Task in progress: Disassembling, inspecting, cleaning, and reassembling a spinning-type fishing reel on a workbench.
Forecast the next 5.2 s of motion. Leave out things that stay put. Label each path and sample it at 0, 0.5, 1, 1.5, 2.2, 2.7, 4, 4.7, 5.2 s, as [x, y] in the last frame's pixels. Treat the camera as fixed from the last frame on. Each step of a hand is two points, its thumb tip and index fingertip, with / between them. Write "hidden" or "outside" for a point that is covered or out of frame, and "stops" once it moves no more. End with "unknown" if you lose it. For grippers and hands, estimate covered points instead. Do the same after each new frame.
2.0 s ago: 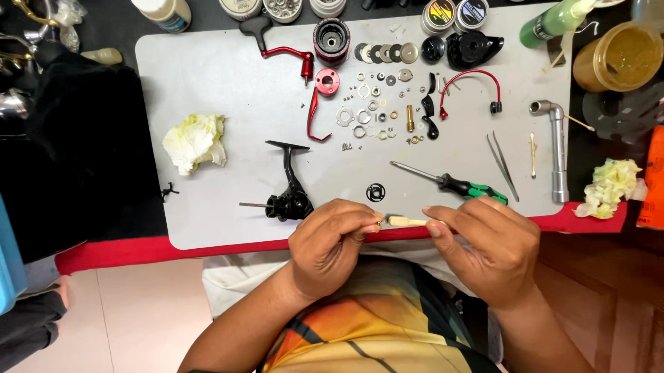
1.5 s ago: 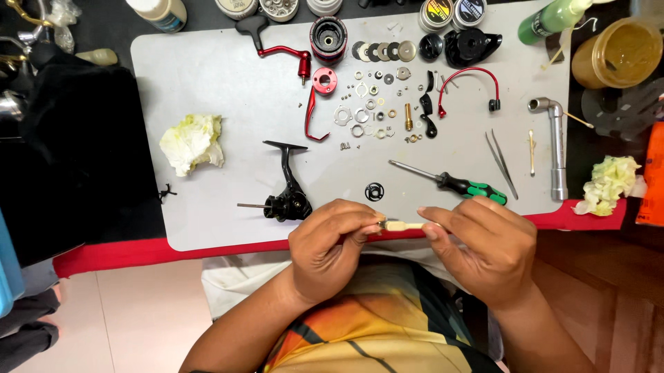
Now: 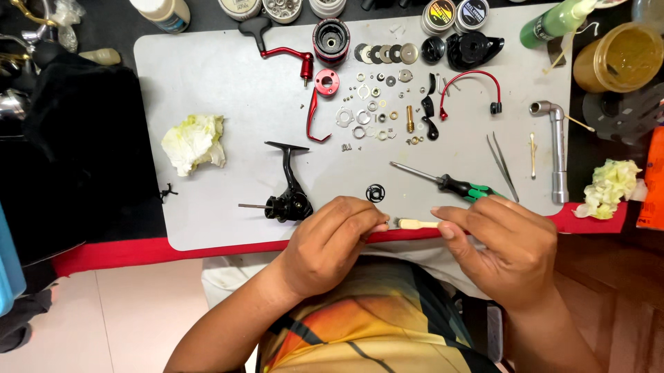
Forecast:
cream-handled toothbrush: [430, 225] [456, 226] [455, 236] [444, 258] [451, 248] [422, 235] [442, 222] [448, 253] [440, 244]
tiny brass reel part: [387, 220] [400, 213] [398, 219] [403, 228] [398, 230] [382, 225] [385, 222] [392, 229] [389, 226]
left hand: [375, 226]/[382, 217] [390, 217]/[391, 224] [393, 225]/[397, 239] [398, 232]/[399, 230] [393, 237]/[394, 233] [377, 231]/[377, 228] [381, 226]/[382, 224] [389, 236]/[391, 235] [383, 229]/[391, 231]
right hand: [445, 220]/[437, 215] [415, 223]/[420, 214] [403, 223]/[404, 218] [413, 231]/[409, 224] [416, 252]/[414, 220] [431, 235]/[417, 223] [449, 225]/[431, 221] [398, 241]/[395, 227] [394, 230]/[393, 223]

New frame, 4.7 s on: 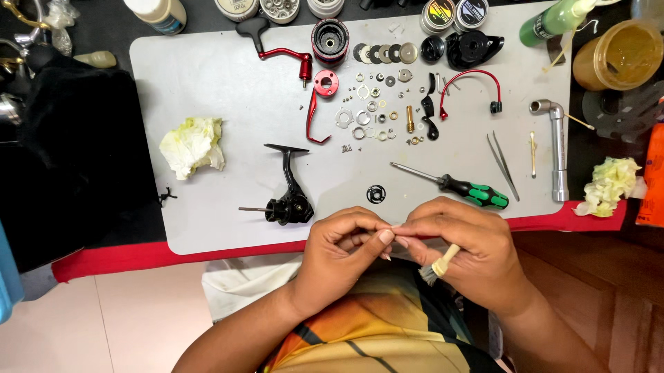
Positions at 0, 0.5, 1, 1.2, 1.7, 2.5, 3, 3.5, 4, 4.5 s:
cream-handled toothbrush: [450, 254] [444, 247] [417, 181] [392, 165] [388, 163] [387, 165] [483, 166] [543, 172] [522, 157] [526, 167]
round black reel cap: [377, 194] [377, 194] [377, 194] [377, 194] [377, 194] [377, 194] [377, 194] [375, 204] [371, 208] [357, 256]
left hand: [390, 237]/[392, 236] [384, 230]/[392, 232] [367, 235]/[375, 241] [368, 233]/[369, 241] [369, 233]/[369, 238] [371, 238]/[372, 240] [365, 227]/[364, 216] [389, 206]/[381, 199] [386, 217]/[368, 204] [361, 269]/[355, 258]
right hand: [399, 242]/[395, 228] [395, 231]/[394, 224] [381, 176]/[388, 176] [371, 156]/[373, 155] [368, 153]/[365, 146] [367, 157]/[363, 142] [468, 173]/[478, 159] [557, 190]/[559, 173] [532, 180]/[537, 168] [388, 206]/[385, 195]

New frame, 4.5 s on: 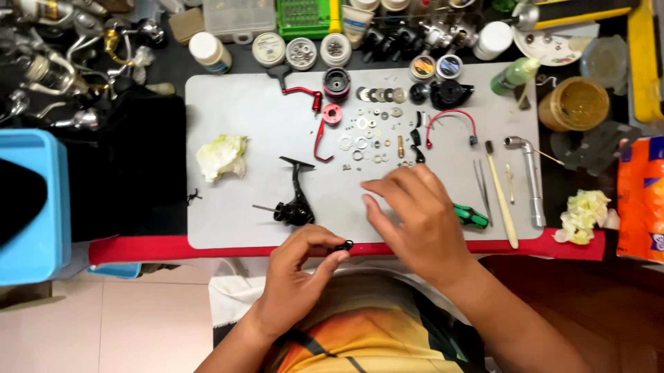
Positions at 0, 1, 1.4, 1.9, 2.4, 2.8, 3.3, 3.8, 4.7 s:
round black reel cap: [343, 246] [253, 226] [316, 268] [406, 346] [403, 316] [402, 297] [366, 286] [371, 290] [373, 286]
crumpled stained white tissue: [222, 156] [303, 222] [359, 257] [423, 317] [426, 329] [413, 301] [384, 296] stops
left hand: [345, 252]/[341, 242] [231, 231]/[236, 215] [305, 278]/[305, 270] [401, 361]/[410, 348] [420, 365]/[422, 359] [393, 319]/[388, 307] [354, 309]/[354, 314] [358, 313]/[363, 307] [362, 309]/[363, 302]
right hand: [367, 196]/[365, 186] [262, 214]/[266, 197] [324, 274]/[330, 260] [420, 349]/[428, 347] [427, 349]/[430, 355] [421, 314]/[414, 310] [372, 311]/[375, 301] [378, 311]/[385, 307] [381, 310]/[385, 305]

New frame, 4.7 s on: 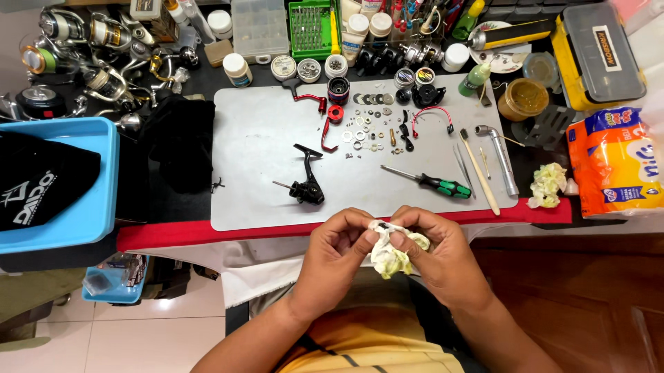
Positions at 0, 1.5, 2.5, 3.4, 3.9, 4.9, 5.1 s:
round black reel cap: [383, 225] hidden [385, 226] [378, 221] [395, 224] [371, 214] [377, 219]
crumpled stained white tissue: [395, 251] [405, 243] [405, 235] [401, 234] [410, 232] [410, 222] [399, 224]
left hand: [377, 234]/[376, 231] [378, 229]/[376, 237] [384, 236]/[381, 240] [372, 227]/[374, 232] [371, 225]/[374, 213] [366, 214]/[367, 210] [374, 221]/[372, 215]
right hand: [391, 235]/[394, 235] [391, 237]/[391, 235] [392, 217]/[395, 232] [388, 224]/[390, 225] [402, 208]/[400, 226] [406, 205]/[406, 196] [386, 215]/[381, 204]

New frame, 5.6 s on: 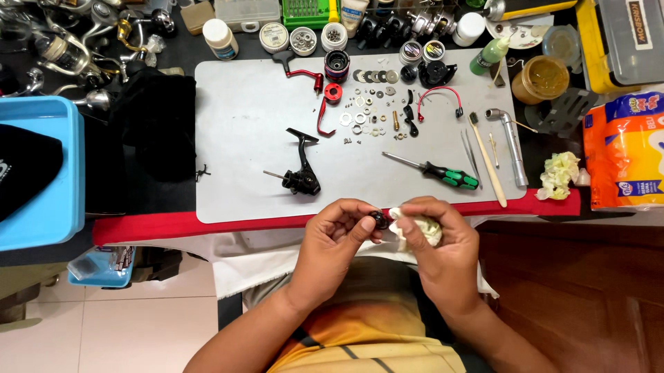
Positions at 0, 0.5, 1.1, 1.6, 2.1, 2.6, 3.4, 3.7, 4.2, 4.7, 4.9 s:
round black reel cap: [379, 220] [375, 224] [373, 218] [372, 219] [375, 226] [378, 242] [369, 222] [376, 228] [383, 234] [385, 232] [384, 227]
crumpled stained white tissue: [416, 229] [410, 237] [413, 231] [408, 227] [405, 242] [402, 254] [415, 231] [391, 228] [403, 238] [405, 236] [405, 244]
left hand: [373, 223]/[373, 213] [368, 224]/[380, 213] [361, 219]/[372, 210] [366, 218]/[376, 205] [373, 229]/[379, 220] [377, 247]/[385, 231] [360, 226]/[374, 209] [367, 228]/[384, 217] [376, 234]/[390, 225] [379, 236]/[386, 224] [383, 239]/[386, 216]
right hand: [403, 220]/[406, 213] [382, 227]/[386, 222] [392, 229]/[394, 224] [385, 224]/[386, 216] [388, 233]/[379, 231] [389, 244]/[381, 231] [399, 228]/[400, 224] [393, 237]/[386, 229] [399, 248]/[388, 236] [400, 245]/[390, 229] [398, 239]/[392, 224]

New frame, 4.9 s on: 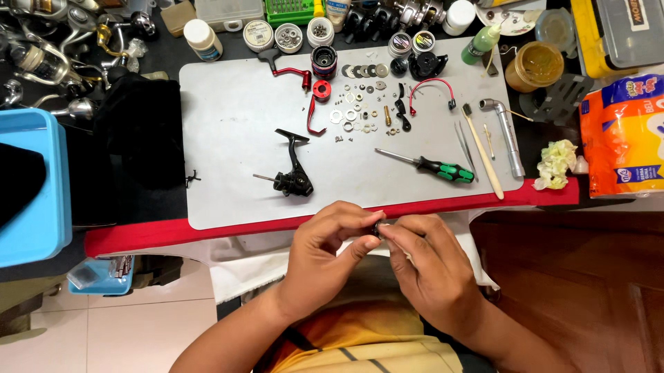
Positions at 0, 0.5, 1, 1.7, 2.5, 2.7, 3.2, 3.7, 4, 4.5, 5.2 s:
round black reel cap: [378, 229] [369, 225] [362, 222] [377, 229] [386, 249] [390, 252] [386, 238] [377, 229] [372, 225] [364, 218] [371, 223]
crumpled stained white tissue: [400, 244] [401, 260] [414, 230] [411, 247] [407, 247] [408, 248] [401, 242] [402, 247] [397, 254] [419, 226] [383, 223]
left hand: [376, 241]/[379, 218] [373, 256]/[384, 252] [354, 228]/[366, 207] [370, 235]/[384, 219] [379, 242]/[392, 249] [384, 245]/[394, 249] [381, 242]/[389, 228] [362, 239]/[380, 219] [365, 251]/[377, 246] [358, 219]/[369, 206] [367, 225]/[375, 214]
right hand: [392, 241]/[385, 225] [379, 240]/[373, 245] [412, 228]/[415, 212] [389, 235]/[387, 229] [409, 261]/[395, 249] [415, 263]/[398, 250] [404, 250]/[393, 237] [383, 227]/[375, 229] [372, 234]/[369, 241] [395, 225]/[400, 212] [385, 233]/[377, 222]

